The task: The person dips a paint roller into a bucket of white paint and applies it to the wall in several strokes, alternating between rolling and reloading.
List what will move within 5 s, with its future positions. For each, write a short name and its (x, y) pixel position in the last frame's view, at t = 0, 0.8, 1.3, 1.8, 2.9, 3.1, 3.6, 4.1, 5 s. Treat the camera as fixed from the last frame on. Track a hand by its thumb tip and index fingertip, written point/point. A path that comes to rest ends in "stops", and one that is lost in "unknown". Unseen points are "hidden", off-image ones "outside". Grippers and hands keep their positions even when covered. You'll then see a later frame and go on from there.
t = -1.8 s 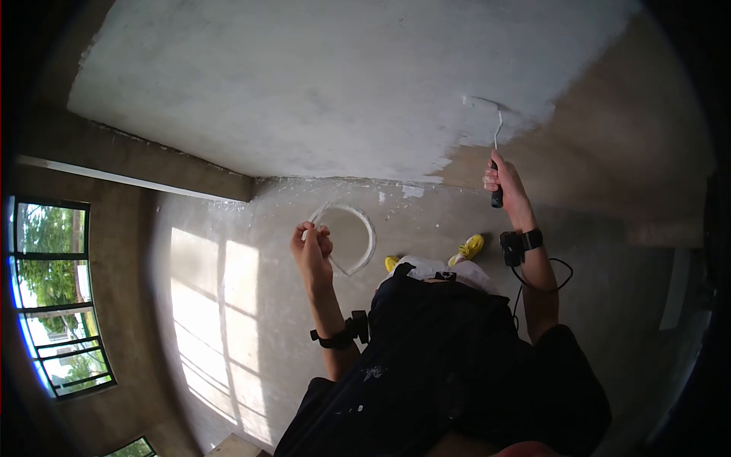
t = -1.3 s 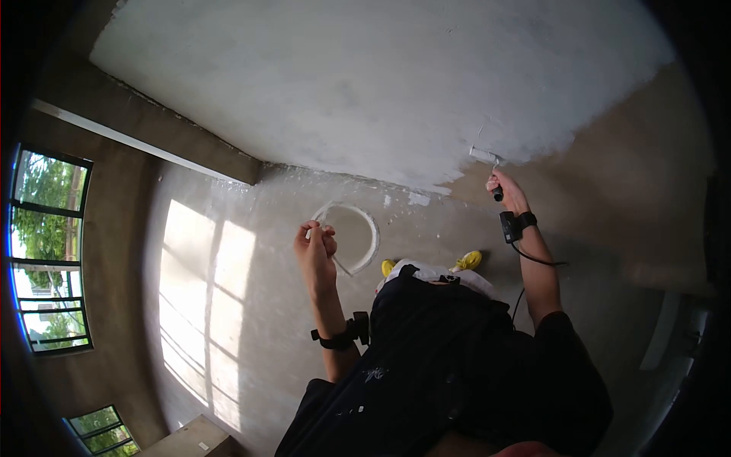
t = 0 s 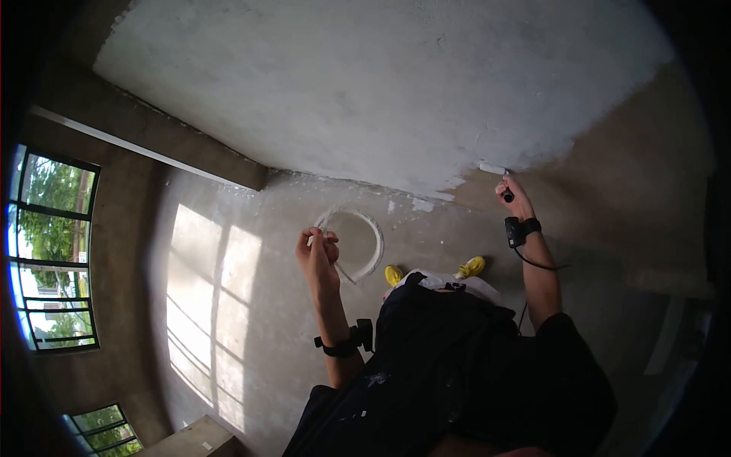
small paint roller with black handle: (504, 175) (514, 171) (502, 153) (491, 175) (486, 155) (483, 164) (500, 168) (502, 166) (493, 165)
white paint bucket: (351, 243) (345, 250) (345, 251) (346, 252) (360, 234) (356, 242) (339, 241) (347, 237) (366, 223)
left hand: (320, 232)/(318, 232) (313, 246)/(310, 245) unknown
right hand: (504, 176)/(508, 182) (515, 182)/(513, 191) (497, 172)/(495, 186) (488, 178)/(487, 186) (479, 163)/(479, 173) (478, 166)/(478, 171) (498, 172)/(498, 180) (499, 172)/(500, 181) (493, 166)/(495, 171)

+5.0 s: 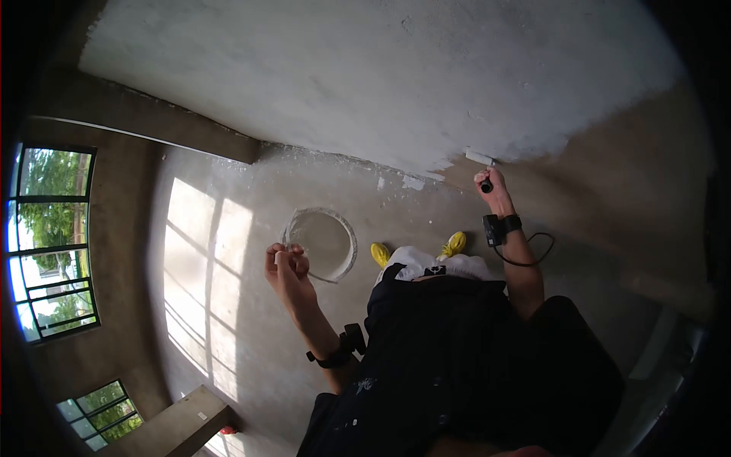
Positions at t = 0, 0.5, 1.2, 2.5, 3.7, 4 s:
small paint roller with black handle: (488, 166) (477, 169) (486, 172) (461, 164) (466, 166) (467, 161)
left hand: (288, 251)/(282, 249) (294, 242)/(288, 237) (287, 235)/(282, 232) (287, 232)/(283, 229) (285, 236)/(281, 234) (284, 238)/(280, 235)
right hand: (488, 166)/(489, 173) (471, 183)/(473, 195) (489, 198)/(498, 202) (467, 189)/(472, 196) (510, 175)/(509, 165) (511, 174)/(510, 164)

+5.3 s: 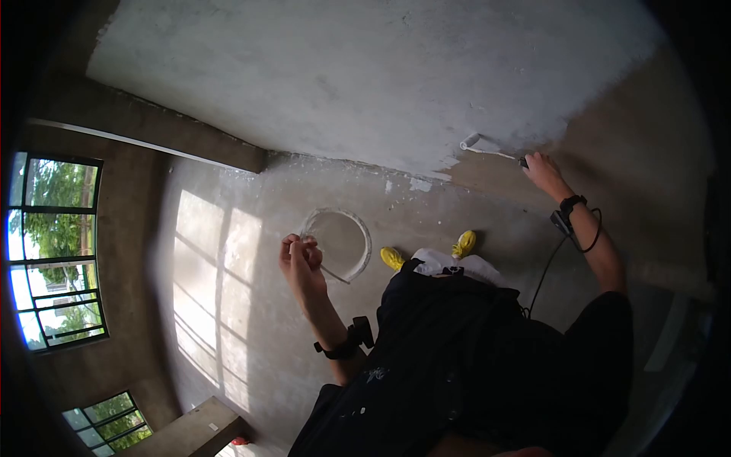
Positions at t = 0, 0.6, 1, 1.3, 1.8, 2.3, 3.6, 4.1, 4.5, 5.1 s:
small paint roller with black handle: (492, 152) (491, 154) (503, 162) (493, 164) (490, 165) (488, 164) (487, 161) (489, 164) (474, 161) (474, 158)
right hand: (526, 169)/(530, 164) (502, 190)/(510, 194) (498, 183)/(495, 199) (489, 175)/(489, 189) (488, 172)/(486, 184) (484, 171)/(482, 184) (481, 163)/(478, 174) (482, 180)/(482, 191) (516, 180)/(514, 174) (525, 162)/(520, 153)

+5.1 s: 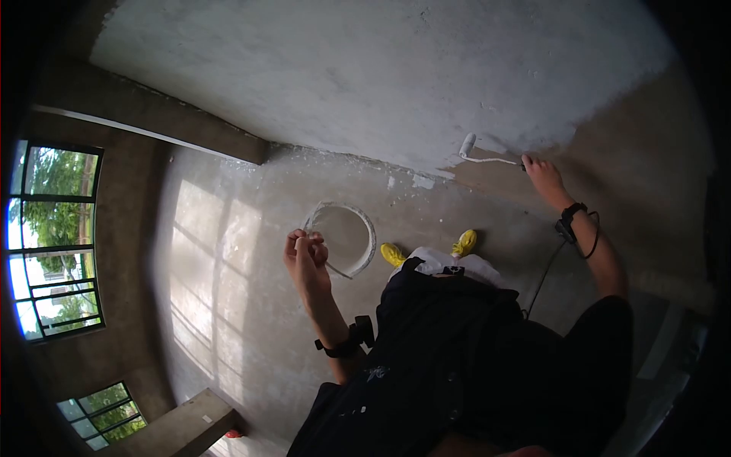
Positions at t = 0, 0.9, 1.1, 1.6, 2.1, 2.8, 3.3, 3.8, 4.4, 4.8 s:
small paint roller with black handle: (485, 160) (500, 152) (498, 143) (485, 169) (489, 160) (509, 157) (494, 162) (498, 158) (503, 166) (493, 166)
right hand: (536, 167)/(532, 158) (533, 169)/(540, 166) (529, 167)/(535, 163) (537, 164)/(536, 160) (525, 177)/(528, 176) (506, 171)/(505, 186) (493, 164)/(498, 174) (498, 161)/(500, 170) (497, 174)/(497, 185) (488, 172)/(490, 181)

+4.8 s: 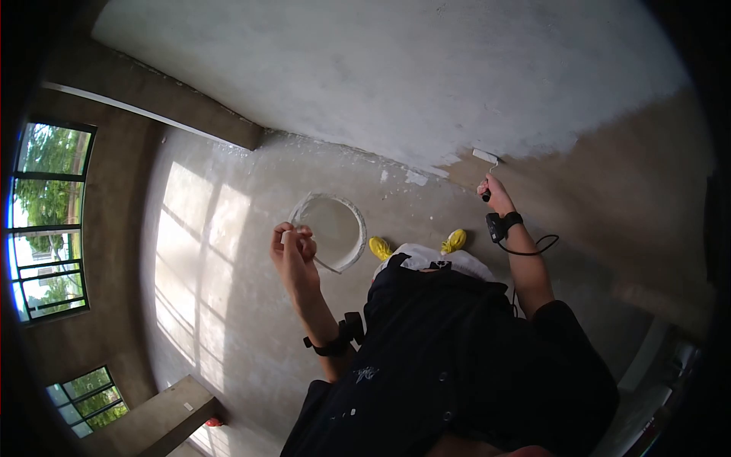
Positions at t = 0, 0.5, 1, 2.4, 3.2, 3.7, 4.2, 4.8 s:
small paint roller with black handle: (491, 168) (511, 162) (500, 162) (503, 153) (511, 149) (480, 164) (464, 222) (443, 243)
white paint bucket: (330, 231) (329, 226) hidden (329, 235) (318, 246) (338, 235) (371, 226) (405, 217)
right hand: (486, 174)/(487, 183) (508, 177)/(506, 187) (500, 169)/(501, 179) (493, 167)/(488, 179) (502, 170)/(494, 181) (476, 170)/(473, 183) (474, 265)/(476, 281) (451, 259)/(455, 276)

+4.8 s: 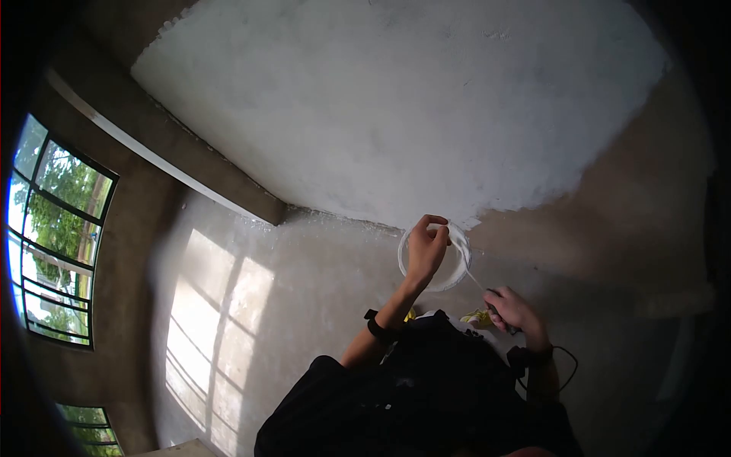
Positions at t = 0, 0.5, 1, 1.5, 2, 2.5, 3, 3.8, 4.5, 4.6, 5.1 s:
small paint roller with black handle: (475, 280) (479, 280) (480, 277) (485, 273) (499, 253) (495, 257) (475, 293) (509, 212) (497, 207) (490, 207) (480, 209)
white paint bucket: (436, 257) (455, 257) (464, 254) (463, 255) (456, 240) (471, 236) (475, 238) (429, 247) (360, 288) (358, 289) (367, 277)
left hand: (443, 229)/(444, 221) (460, 230)/(464, 228) (462, 225)/(469, 227) (453, 219)/(461, 222) (441, 207)/(449, 204) (458, 209)/(460, 198) (464, 211)/(465, 202) (411, 233)/(409, 225) (334, 275)/(331, 269) (332, 275)/(328, 269) (338, 267)/(334, 261)
right hand: (486, 294)/(492, 311) (489, 294)/(495, 310) (487, 290)/(491, 306) (502, 291)/(500, 304) (513, 312)/(515, 305) (510, 310)/(518, 298) (516, 314)/(526, 303) (519, 252)/(526, 254) (499, 235)/(505, 240) (498, 234)/(505, 236) (494, 230)/(497, 230)

